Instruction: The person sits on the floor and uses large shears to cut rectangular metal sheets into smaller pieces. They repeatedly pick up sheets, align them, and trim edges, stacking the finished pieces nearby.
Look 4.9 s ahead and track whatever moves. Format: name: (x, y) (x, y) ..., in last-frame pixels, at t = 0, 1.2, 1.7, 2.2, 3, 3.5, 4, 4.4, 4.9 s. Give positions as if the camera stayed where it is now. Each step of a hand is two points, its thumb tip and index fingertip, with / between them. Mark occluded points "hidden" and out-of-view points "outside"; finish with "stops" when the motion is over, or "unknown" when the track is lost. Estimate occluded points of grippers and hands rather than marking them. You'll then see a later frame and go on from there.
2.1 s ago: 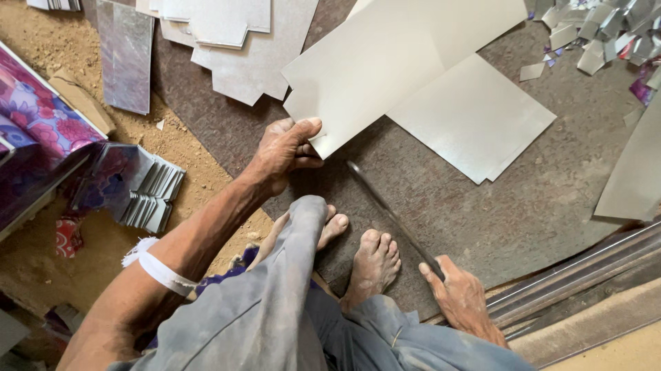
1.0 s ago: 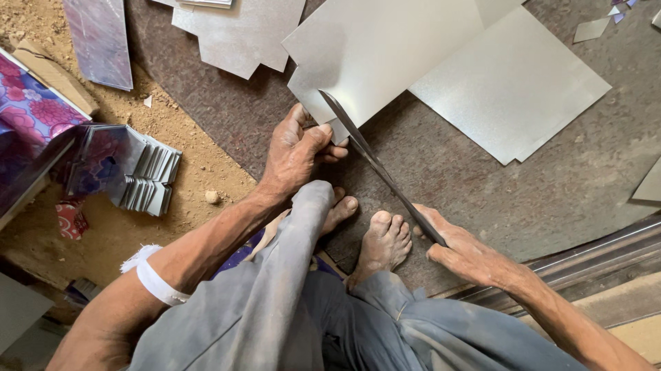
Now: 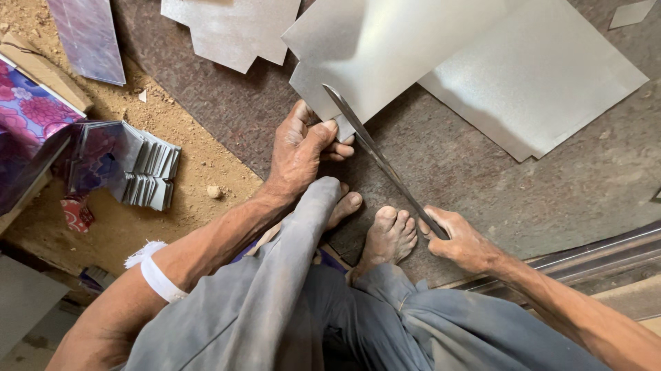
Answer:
large metal shears: (380, 162) (384, 185) (464, 196) (461, 202) (458, 256) stops
bunch of notched metal sheets: (398, 34) (426, 39) (462, 15) outside (364, 3) (491, 2) (470, 105) (428, 100) (421, 66)
small metal corner offcut: hidden (355, 164) (459, 177) (441, 133) (416, 136) hidden hidden hidden hidden
left hand: (329, 123)/(335, 111) (330, 31)/(311, 2) (437, 4)/(428, 5) outside (331, 29)/(304, 60) (414, 53)/(402, 43) (453, 100)/(442, 88) (306, 69)/(311, 56) (291, 46)/(279, 28)
right hand: (431, 245)/(427, 233) (435, 260)/(432, 235) (435, 274)/(435, 249) (446, 245)/(454, 233) (425, 144)/(435, 126) (588, 121)/(605, 105) (523, 145)/(530, 141) (519, 137)/(525, 133) (499, 139)/(502, 141)

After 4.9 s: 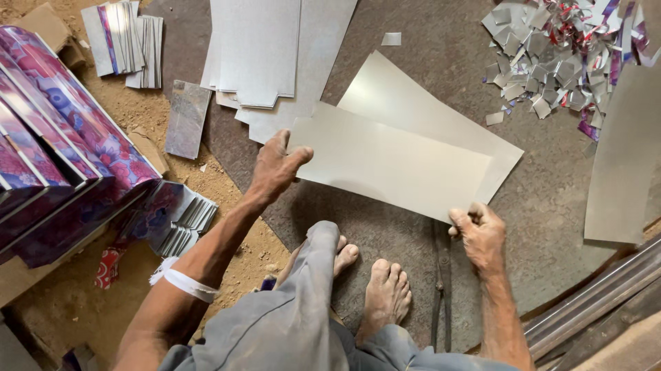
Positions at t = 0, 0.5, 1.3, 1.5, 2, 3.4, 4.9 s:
large metal shears: (441, 278) (441, 278) (441, 278) (441, 278) (441, 278) (443, 293) (444, 260)
bunch of notched metal sheets: (390, 163) (365, 165) (367, 167) (371, 164) (368, 164) (356, 165) (352, 165)
left hand: (307, 150)/(299, 143) (286, 172)/(285, 169) (283, 176)/(284, 169) (284, 175)/(286, 168) (294, 195)/(296, 190) (426, 201)/(434, 207) (428, 202)/(433, 209)
right hand: (456, 212)/(459, 215) (436, 214)/(457, 198) (423, 227)/(439, 198) (424, 223)/(440, 193) (427, 223)/(443, 193) (422, 350)/(422, 330) (431, 338)/(419, 315)

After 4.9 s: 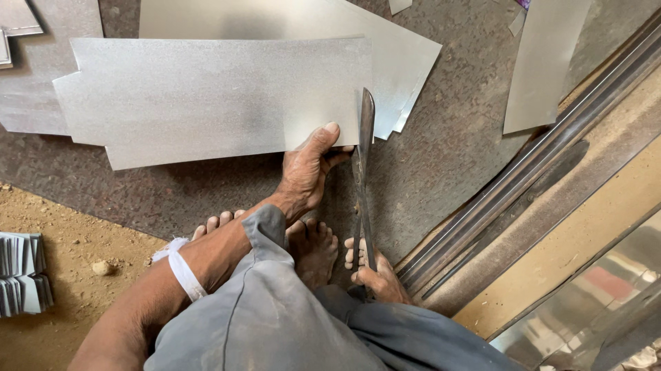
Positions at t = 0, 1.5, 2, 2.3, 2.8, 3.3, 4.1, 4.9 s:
large metal shears: (362, 185) (362, 177) (360, 224) (356, 219) (360, 199) (362, 213) (355, 184) (352, 183)
bunch of notched metal sheets: (217, 100) (220, 96) (260, 19) (250, 35) (259, 50) (274, 49) (288, 79) (287, 83)
left hand: (331, 129)/(340, 131) (333, 134)/(340, 135) (294, 120)/(294, 123) (271, 142)/(277, 143) (277, 144)/(281, 141) (298, 137)/(304, 136) (301, 142)/(307, 142) (299, 145)/(305, 143)
right hand: (360, 269)/(348, 242) (356, 268)/(348, 241) (297, 220)/(310, 213) (318, 246)/(326, 244) (366, 259)/(372, 262) (364, 284)/(362, 260) (363, 275)/(358, 233) (358, 281)/(353, 270)

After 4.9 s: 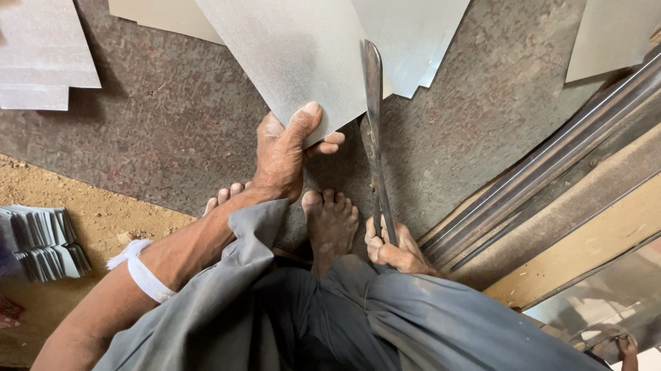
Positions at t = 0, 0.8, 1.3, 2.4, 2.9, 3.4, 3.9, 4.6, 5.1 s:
large metal shears: (375, 146) (372, 139) (374, 138) (335, 158) (334, 156) (330, 159) (321, 156) (406, 166) (395, 203)
bunch of notched metal sheets: (292, 31) (289, 27) (288, 13) (281, 16) (288, 24) (284, 24) (282, 24) outside outside
small metal corner offcut: hidden hidden hidden hidden hidden hidden (292, 136) (340, 73) (364, 156)
left hand: (310, 106)/(318, 103) (308, 109)/(316, 107) (302, 120)/(310, 116) (274, 124)/(282, 123) (276, 125)/(284, 126) (278, 129)/(286, 127) (276, 137)/(284, 124) outside (194, 51)/(212, 76)
right hand: (381, 252)/(376, 240) (375, 245)/(367, 231) (369, 237)/(356, 218) (395, 237)/(379, 192) (400, 244)/(381, 222) (386, 243)/(372, 227) (376, 242)/(361, 224) (402, 241)/(392, 212) (372, 187)/(374, 148)

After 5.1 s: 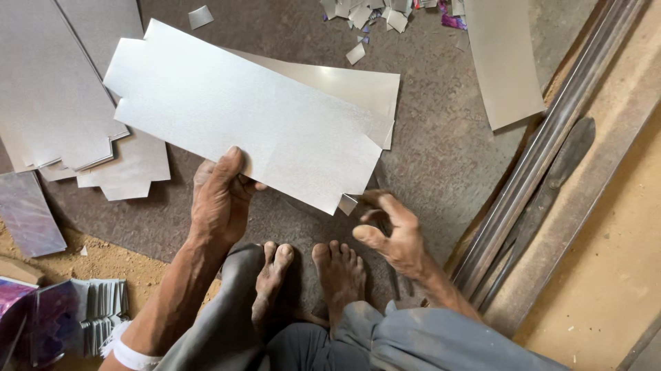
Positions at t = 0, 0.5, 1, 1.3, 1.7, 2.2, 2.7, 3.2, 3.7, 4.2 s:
bunch of notched metal sheets: (246, 115) (259, 138) (161, 108) (114, 145) (123, 142) (119, 137) (40, 156) (121, 120) (314, 160) (304, 167)
small metal corner offcut: (348, 204) (341, 207) (324, 193) (285, 217) (280, 200) (276, 201) (333, 47) hidden hidden hidden
left hand: (231, 153)/(241, 165) (227, 164)/(239, 165) (214, 176)/(233, 193) (171, 200)/(195, 220) (185, 201)/(204, 205) (179, 202)/(193, 201) (93, 198)/(122, 194) (136, 192)/(146, 202) (288, 171)/(268, 169) (287, 179)/(292, 167)
right hand: (362, 230)/(361, 204) (339, 202)/(346, 193) (332, 200)/(332, 196) (299, 217)/(300, 212) (287, 204)/(294, 207) (275, 210)/(284, 209) (329, 119)/(342, 97) (296, 204)/(303, 203) (366, 142)/(373, 127) (368, 138)/(367, 132)

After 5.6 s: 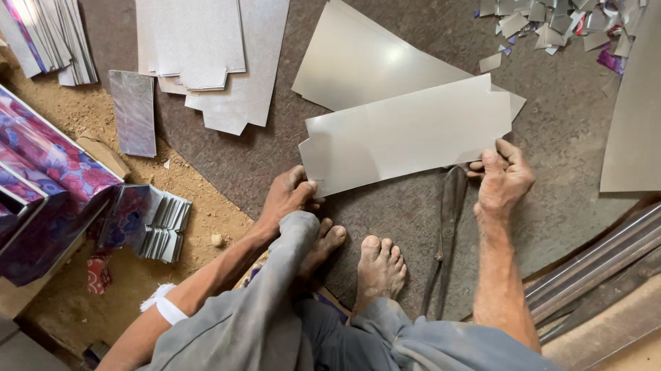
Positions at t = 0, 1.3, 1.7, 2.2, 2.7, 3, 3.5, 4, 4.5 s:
large metal shears: (444, 242) (444, 242) (437, 239) (405, 251) (384, 226) (382, 224) (382, 225) (380, 227) (376, 213)
bunch of notched metal sheets: (405, 134) (395, 128) (408, 119) (429, 114) (424, 130) (416, 134) (416, 136) (408, 142) (412, 141)
left hand: (312, 184)/(321, 176) (316, 185)/(317, 185) (330, 180)/(336, 171) (340, 175)/(345, 166) (346, 183)/(351, 176) (348, 184)/(352, 179) (347, 186)/(351, 183) (344, 188)/(351, 181) (348, 193)/(353, 186)
right hand: (489, 150)/(494, 140) (423, 269)/(454, 251) (425, 287)/(437, 283) (423, 326)/(423, 317) (410, 317)/(409, 300) (411, 316)/(407, 296) (417, 320)/(403, 300) (407, 332)/(404, 319) (404, 312)/(387, 288)

